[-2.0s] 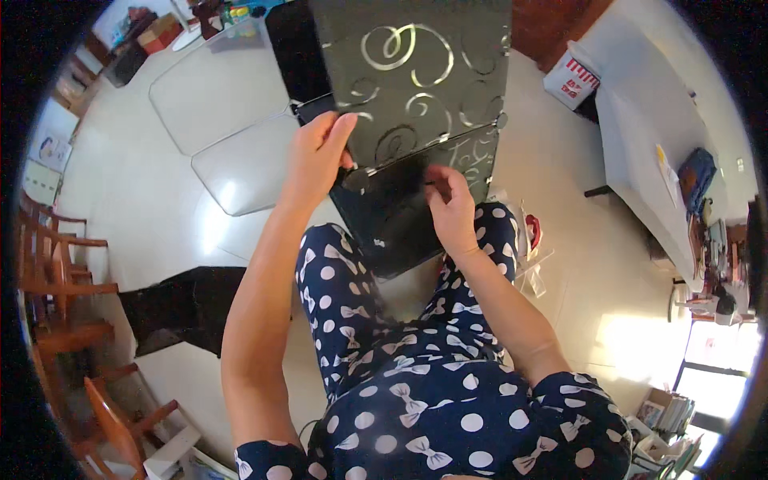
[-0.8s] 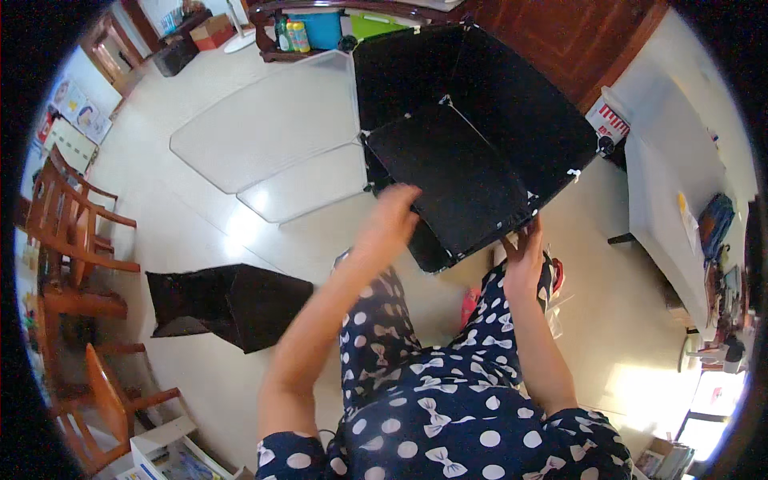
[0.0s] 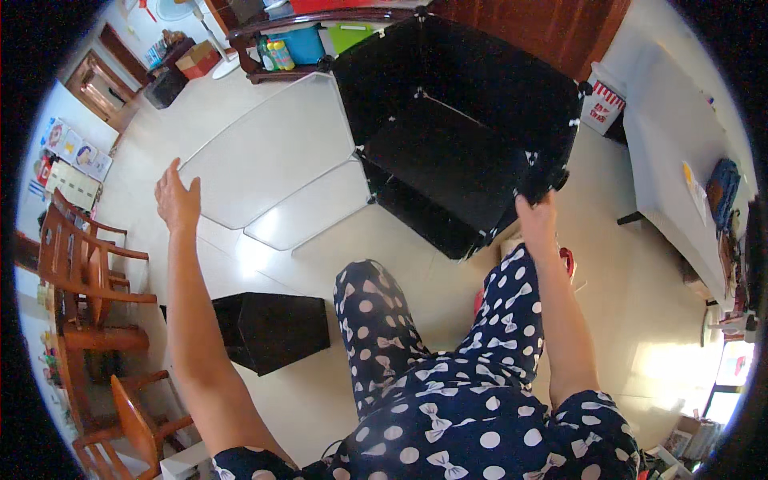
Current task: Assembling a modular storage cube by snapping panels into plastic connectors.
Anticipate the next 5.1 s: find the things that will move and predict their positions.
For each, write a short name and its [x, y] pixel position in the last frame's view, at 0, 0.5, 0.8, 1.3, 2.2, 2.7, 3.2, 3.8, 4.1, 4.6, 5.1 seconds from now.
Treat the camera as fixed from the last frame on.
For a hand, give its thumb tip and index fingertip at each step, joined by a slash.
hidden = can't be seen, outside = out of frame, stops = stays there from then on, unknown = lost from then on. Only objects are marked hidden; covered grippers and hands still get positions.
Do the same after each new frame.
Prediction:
black modular storage cabinet: [454, 138] [470, 138] [470, 136] [494, 132] stops
large translucent door panel: [274, 152] [285, 174] [292, 172] [350, 163] [454, 147] [485, 161] [481, 162] [482, 159] [480, 149] [459, 156] [404, 147]
small translucent door panel: [310, 206] [310, 206] [310, 206] [310, 206] [310, 206] [362, 240] [368, 247] [372, 257] [382, 250] [390, 234] [383, 237]
left hand: [194, 182]/[176, 161] [196, 207]/[198, 214] [211, 213]/[220, 214] [343, 229]/[334, 226] [399, 226]/[397, 208] [323, 256]/[321, 256] [334, 268]/[327, 267] [345, 282]/[340, 282] [360, 274]/[360, 273] [382, 255]/[377, 256] [407, 253]/[379, 218]
right hand: [518, 197]/[528, 177] [528, 189]/[536, 177] [536, 184]/[544, 172] [538, 202]/[553, 185] [525, 145]/[511, 133] [570, 162]/[561, 154] [574, 165]/[565, 156] [573, 150]/[562, 139] [566, 140]/[557, 130] [517, 150]/[500, 132] [437, 210]/[433, 168]

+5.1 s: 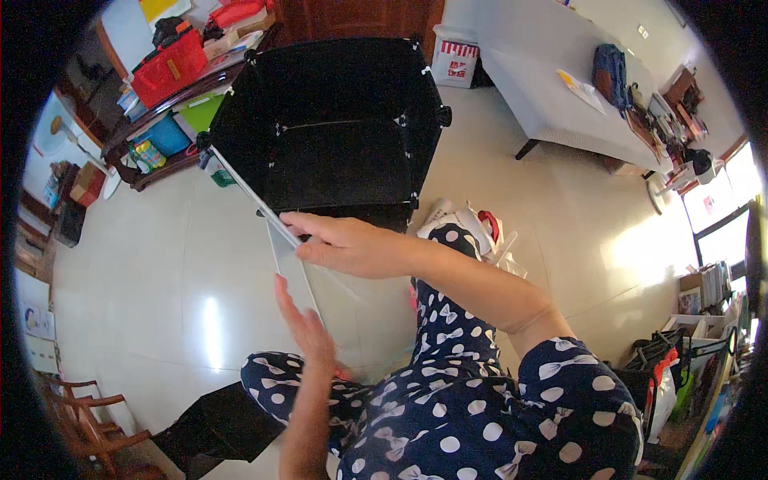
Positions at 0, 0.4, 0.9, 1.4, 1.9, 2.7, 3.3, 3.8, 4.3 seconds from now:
black modular storage cabinet: [336, 138] [339, 135] [333, 150] [328, 167] [313, 199] [284, 222] [289, 224] [310, 199] [320, 197]
large translucent door panel: [262, 206] [316, 210] [316, 210] [316, 210] [316, 210] [316, 210] [194, 258] [190, 233] [202, 233]
small translucent door panel: [294, 282] [294, 282] [294, 282] [294, 282] [272, 291] [227, 268] stops
left hand: [316, 300]/[278, 280] [386, 312]/[339, 283] [401, 282]/[408, 253] [294, 325]/[267, 311] [277, 333]/[262, 311] [239, 303]/[229, 285] [195, 319]/[173, 305] [151, 298]/[128, 281] [142, 288]/[117, 278]
right hand: [309, 253]/[291, 214] [438, 123]/[442, 96] [419, 152]/[419, 130] [403, 198]/[407, 149] [382, 231]/[357, 206] [347, 274]/[312, 245] [348, 225]/[342, 212] [361, 60]/[353, 54] [319, 42]/[319, 38]

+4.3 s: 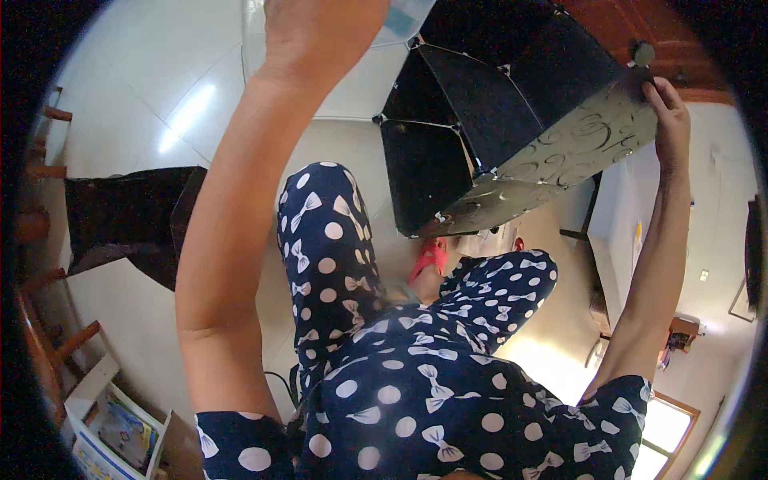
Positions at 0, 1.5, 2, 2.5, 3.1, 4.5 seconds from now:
black modular storage cabinet: [498, 120] hidden hidden hidden [533, 85] [519, 106]
large translucent door panel: [402, 22] outside stops
small gray and yellow tape measure: hidden [405, 139] [394, 129] [417, 110] [392, 33] [239, 351]
left hand: outside [421, 165]/[425, 154] [410, 149]/[411, 147] [414, 105]/[418, 108] [352, 29]/[398, 21] [221, 345]/[235, 349]

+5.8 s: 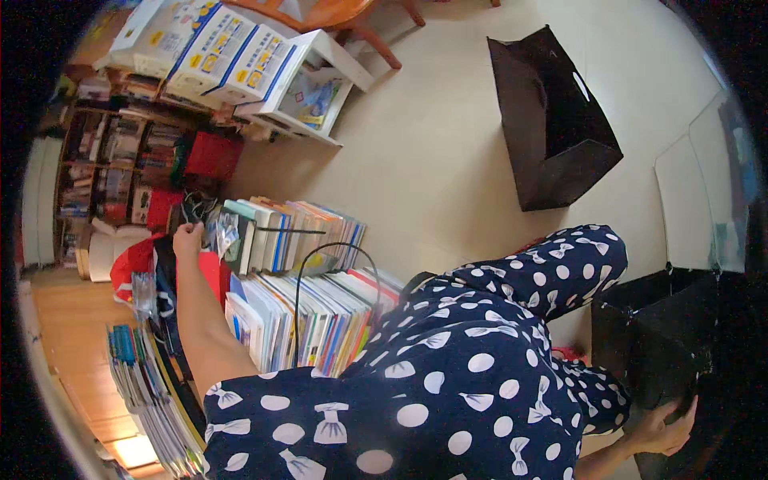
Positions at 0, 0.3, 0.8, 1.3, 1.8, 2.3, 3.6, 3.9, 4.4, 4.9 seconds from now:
black modular storage cabinet: [660, 348] [664, 349] [659, 355] [681, 375] [681, 375] [678, 374] [688, 361] [689, 370] [685, 359] [676, 358]
left hand: [201, 222]/[192, 224] [215, 266]/[216, 277] [231, 315]/[228, 324] [176, 191]/[167, 190] [624, 273]/[658, 256] [671, 313]/[665, 315] [661, 310]/[648, 314] [661, 310]/[648, 314] [667, 303]/[657, 309] [670, 306]/[663, 301]
right hand: [687, 400]/[697, 395] [689, 399]/[698, 398] [689, 389]/[699, 387] [662, 389]/[682, 382] outside [598, 448]/[607, 452] [648, 435]/[645, 443] [647, 416]/[658, 416] [640, 432]/[647, 448] [611, 437]/[616, 438]

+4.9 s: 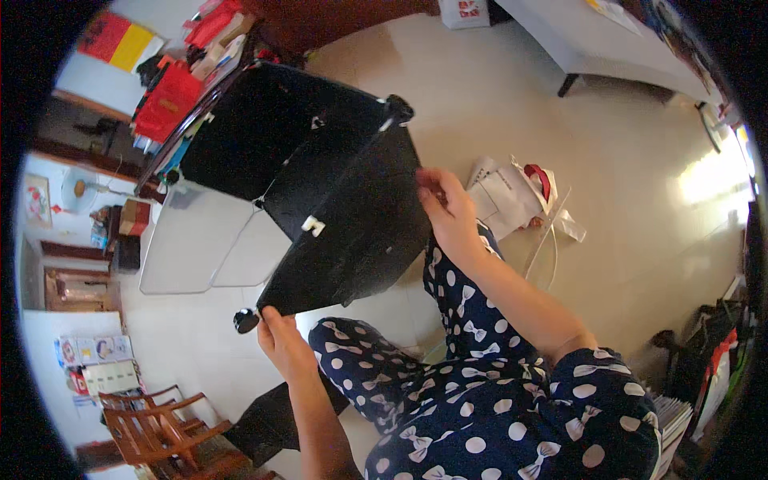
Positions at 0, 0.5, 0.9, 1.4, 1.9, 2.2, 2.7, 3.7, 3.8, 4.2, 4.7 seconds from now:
black modular storage cabinet: [318, 192] [317, 194] [324, 181] [311, 162] [303, 161] [300, 166] [304, 165] [293, 196] [280, 205] [280, 205] [304, 196]
left hand: [269, 304]/[279, 299] [221, 319]/[215, 296] [322, 198]/[318, 166] [370, 152]/[360, 148] [379, 159]/[372, 149] [383, 171]/[373, 155] [389, 178]/[378, 149] [434, 232]/[416, 185] [420, 299]/[411, 267] [254, 348]/[246, 330] [236, 320]/[252, 305]
right hand: [418, 192]/[417, 180] [401, 145]/[397, 136] [400, 144]/[397, 133] [392, 135]/[394, 108] [391, 105]/[390, 105] [407, 108]/[393, 108] [419, 100]/[400, 104] [446, 84]/[436, 74] [447, 96]/[436, 79] [279, 286]/[263, 283] [279, 308]/[266, 297]

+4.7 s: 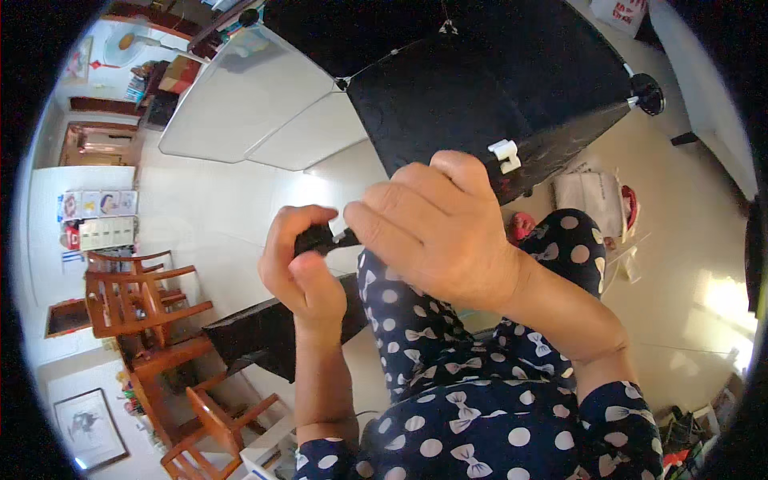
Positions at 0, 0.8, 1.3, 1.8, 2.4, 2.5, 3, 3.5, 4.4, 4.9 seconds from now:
black modular storage cabinet: [468, 96] [474, 99] [475, 103] [469, 92] [461, 121] stops
round black plastic connector: [312, 241] [326, 241] [339, 244] [272, 316] [427, 300] [433, 303] [612, 273] [583, 257] [549, 307] [572, 345]
left hand: [302, 239]/[323, 213] [272, 236]/[330, 232] [311, 210]/[321, 237] [207, 269]/[279, 303] [400, 276]/[448, 266] [403, 280]/[454, 270] [444, 284]/[462, 270] [413, 282]/[431, 268] [441, 262]/[447, 255] [437, 268]/[445, 262]
right hand: [381, 239]/[370, 217] [383, 239]/[369, 218] [381, 245]/[379, 232] [397, 252]/[380, 229] [442, 311]/[437, 295] [445, 318]/[441, 300] [599, 273]/[611, 256] [575, 267]/[584, 256] [542, 309]/[554, 307] [568, 341]/[574, 343]

